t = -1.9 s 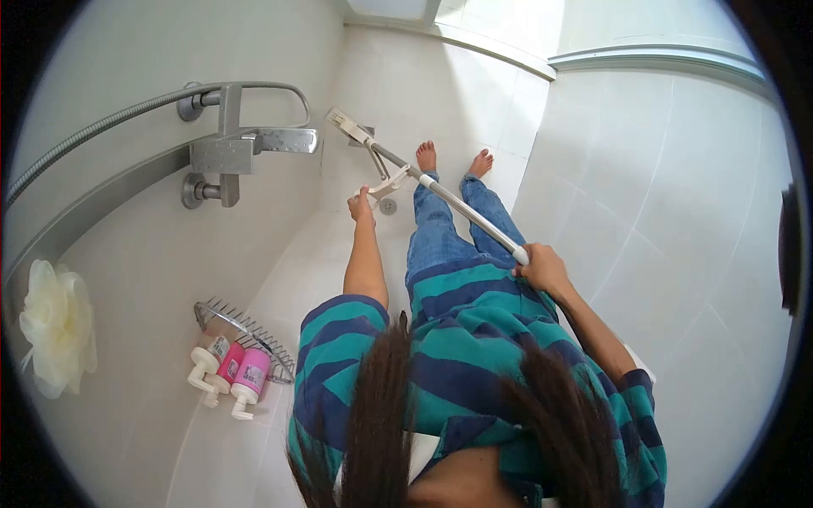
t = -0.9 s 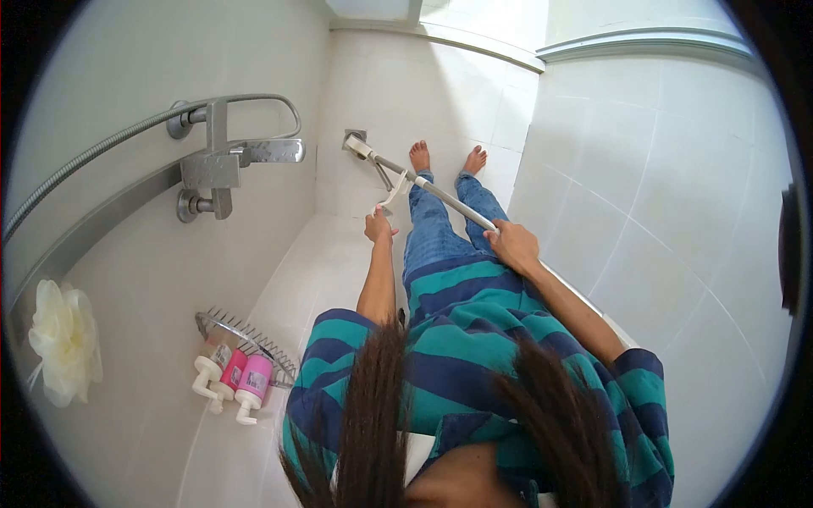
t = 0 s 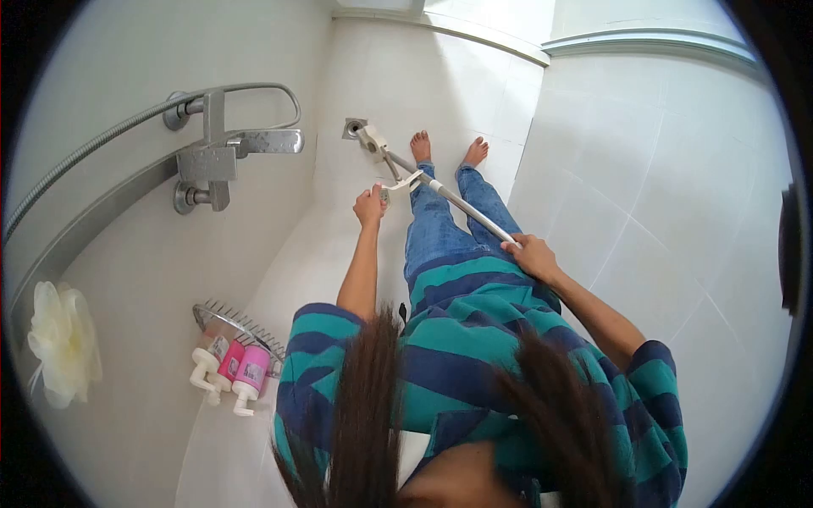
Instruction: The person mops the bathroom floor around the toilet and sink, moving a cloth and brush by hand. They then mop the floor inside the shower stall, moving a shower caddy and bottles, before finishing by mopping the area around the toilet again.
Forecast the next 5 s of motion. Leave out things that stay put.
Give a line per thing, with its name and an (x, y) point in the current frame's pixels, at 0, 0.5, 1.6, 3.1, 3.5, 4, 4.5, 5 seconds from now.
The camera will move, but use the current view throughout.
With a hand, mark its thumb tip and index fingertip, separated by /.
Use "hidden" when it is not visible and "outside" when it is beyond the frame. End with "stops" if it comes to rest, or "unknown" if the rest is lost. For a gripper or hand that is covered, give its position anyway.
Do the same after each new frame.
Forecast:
sponge mop with metal pole: (464, 207) (464, 224) (446, 224) (446, 229) (463, 256) (554, 220) (611, 94) (557, 45)
left hand: (377, 188)/(379, 203) (363, 176)/(353, 189) (375, 203)/(385, 205) (365, 200)/(366, 207) (369, 169)/(372, 176) (358, 179)/(356, 178) (699, 108)/(692, 62) outside
right hand: (509, 245)/(510, 243) (504, 264)/(490, 248) (461, 242)/(456, 213) (465, 252)/(459, 226) (502, 299)/(484, 259) (558, 258)/(556, 219) (600, 86)/(595, 89) (526, 48)/(525, 52)

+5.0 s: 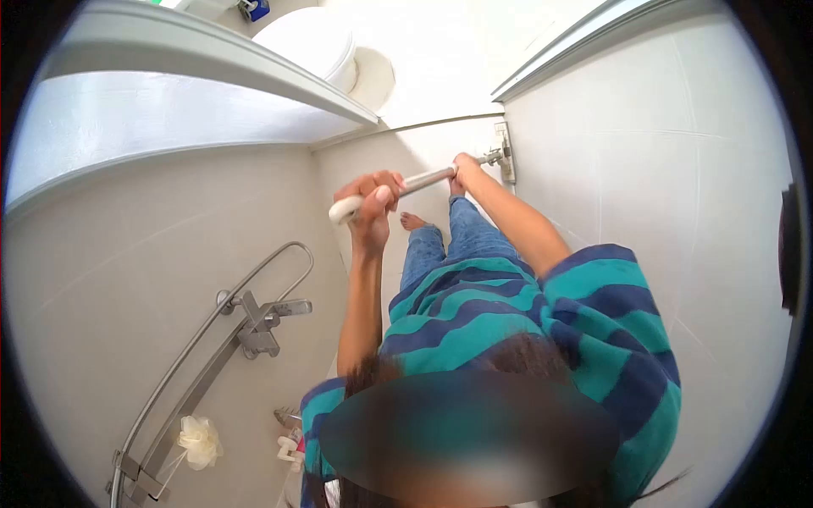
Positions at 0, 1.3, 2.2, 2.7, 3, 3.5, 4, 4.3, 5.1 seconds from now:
sponge mop with metal pole: (438, 175) (267, 267) (391, 282) (360, 304) (324, 355) (336, 328) (331, 338) (349, 374) (339, 349)
left hand: (380, 191)/(374, 210) (209, 367)/(226, 373) (310, 396)/(328, 402) (305, 409)/(314, 413) (291, 451)/(304, 456) (335, 435)/(345, 432) (328, 428)/(337, 428) (337, 469)/(347, 470) (312, 446)/(323, 443)
right hand: (444, 153)/(447, 154) (278, 242)/(283, 234) (413, 237)/(420, 230) (377, 259)/(386, 247) (333, 320)/(338, 305) (338, 293)/(344, 275) (336, 304)/(337, 285) (354, 338)/(359, 325) (350, 304)/(350, 295)

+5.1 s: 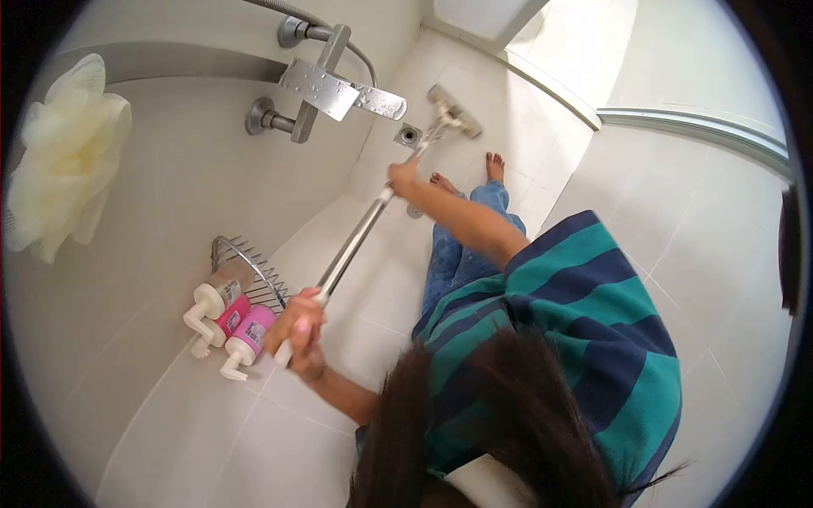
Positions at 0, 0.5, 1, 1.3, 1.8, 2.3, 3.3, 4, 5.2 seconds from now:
sponge mop with metal pole: (385, 196) (427, 241) (509, 201) (420, 177) (394, 166) (453, 231) (412, 106) (456, 144) (482, 273)
left hand: (301, 324)/(318, 326) (289, 404)/(283, 397) (503, 222)/(486, 226) (336, 250)/(318, 262) (338, 282)/(318, 306) (528, 401)/(539, 394) outside outside (475, 239)/(472, 243)
right hand: (391, 168)/(397, 159) (416, 231)/(416, 219) (520, 188)/(527, 186) (425, 166)/(432, 162) (388, 159)/(395, 160) (435, 208)/(442, 199) (417, 126)/(419, 120) (451, 141)/(443, 133) (456, 281)/(454, 306)

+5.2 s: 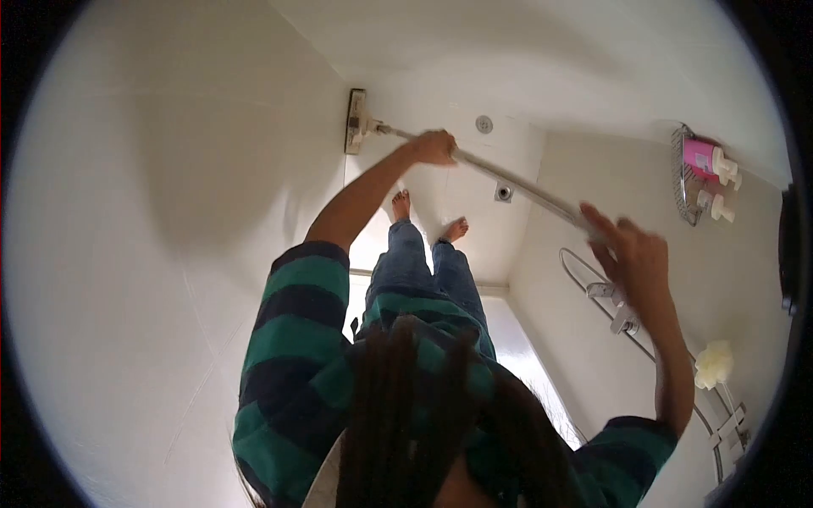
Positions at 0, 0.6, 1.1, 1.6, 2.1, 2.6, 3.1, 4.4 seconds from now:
sponge mop with metal pole: (467, 159) (499, 175) (560, 269) (557, 316) (556, 281) (567, 331) (539, 276) (567, 338)
left hand: (453, 163)/(448, 151) (451, 153)/(450, 152) (517, 227)/(519, 224) (537, 274)/(538, 272) (536, 249)/(536, 246) (547, 300)/(545, 294) (513, 239)/(516, 238) (548, 309)/(546, 305)
right hand: (595, 245)/(588, 205) (606, 263)/(605, 242) (617, 369)/(627, 349) (562, 433)/(574, 418) (564, 380)/(576, 366) (577, 437)/(588, 423) (552, 386)/(566, 369) (599, 443)/(607, 425)

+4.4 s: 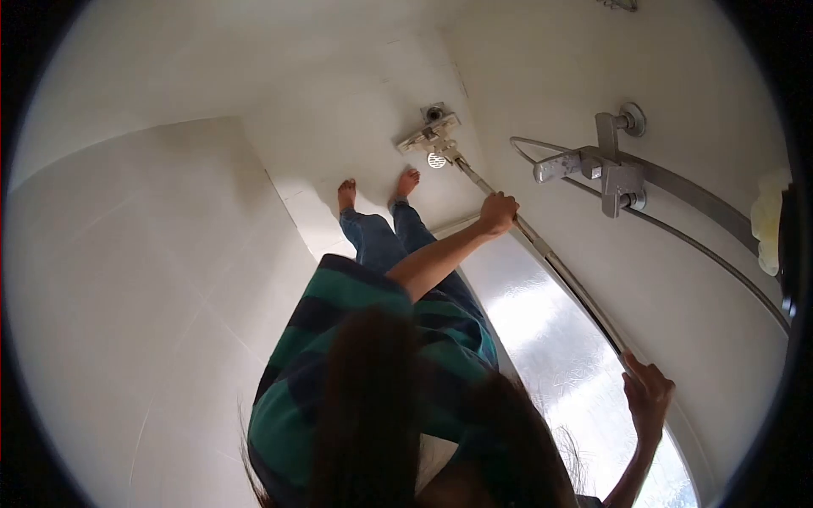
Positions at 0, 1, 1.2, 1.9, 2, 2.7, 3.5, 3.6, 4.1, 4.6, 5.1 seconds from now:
sponge mop with metal pole: (539, 245) (485, 283) (478, 224) (419, 263) (406, 290) (286, 344) (316, 371) (288, 399) (402, 393) (511, 346) (398, 307)
left hand: (515, 217)/(511, 214) (468, 245)/(466, 241) (452, 179)/(455, 177) (421, 227)/(417, 227) (412, 251)/(410, 248) (299, 307)/(301, 304) (325, 320)/(327, 320) (291, 358)/(294, 358) (363, 353)/(366, 344) (478, 289)/(480, 277) (396, 245)/(399, 241)
right hand: (629, 382)/(632, 355) (537, 455)/(565, 430) (511, 394)/(537, 369) (362, 426)/(379, 425) (306, 439)/(325, 440) (207, 444)/(221, 449) (252, 478)/(267, 478) outside (451, 479)/(448, 481) (526, 477)/(527, 477) (324, 452)/(342, 451)

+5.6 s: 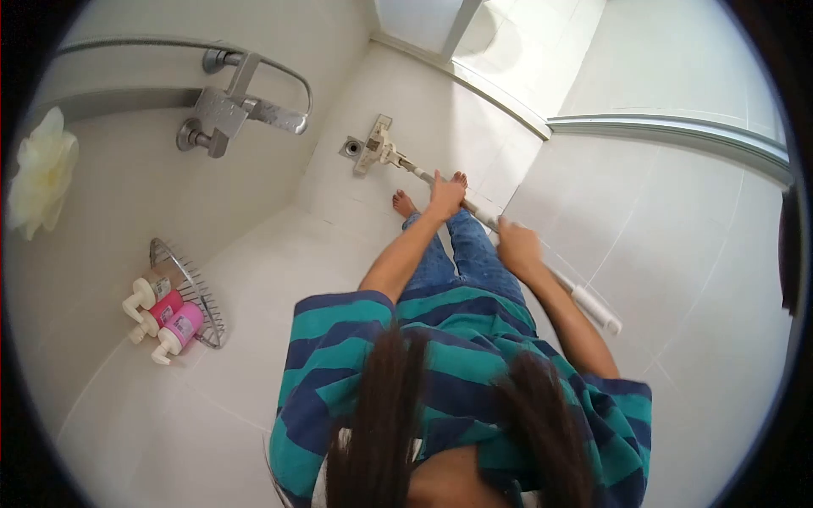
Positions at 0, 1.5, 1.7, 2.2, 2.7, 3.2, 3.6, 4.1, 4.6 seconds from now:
sponge mop with metal pole: (488, 221) (532, 250) (534, 251) (537, 252) (535, 251) (538, 250) (531, 267) (532, 262) (528, 256)
left hand: (456, 198)/(461, 186) (316, 281)/(312, 277) (314, 280)/(311, 276) (327, 281)/(325, 278) (318, 275)/(316, 271) (327, 274)/(326, 270) (347, 216)/(347, 215) (447, 128)/(447, 124) (506, 189)/(523, 174)
right hand: (500, 245)/(503, 219) (536, 265)/(537, 262) (537, 264)/(539, 261) (538, 263)/(540, 262) (537, 262)/(539, 261) (540, 263)/(542, 261) (532, 284)/(533, 281) (524, 287)/(538, 278) (521, 273)/(534, 266)

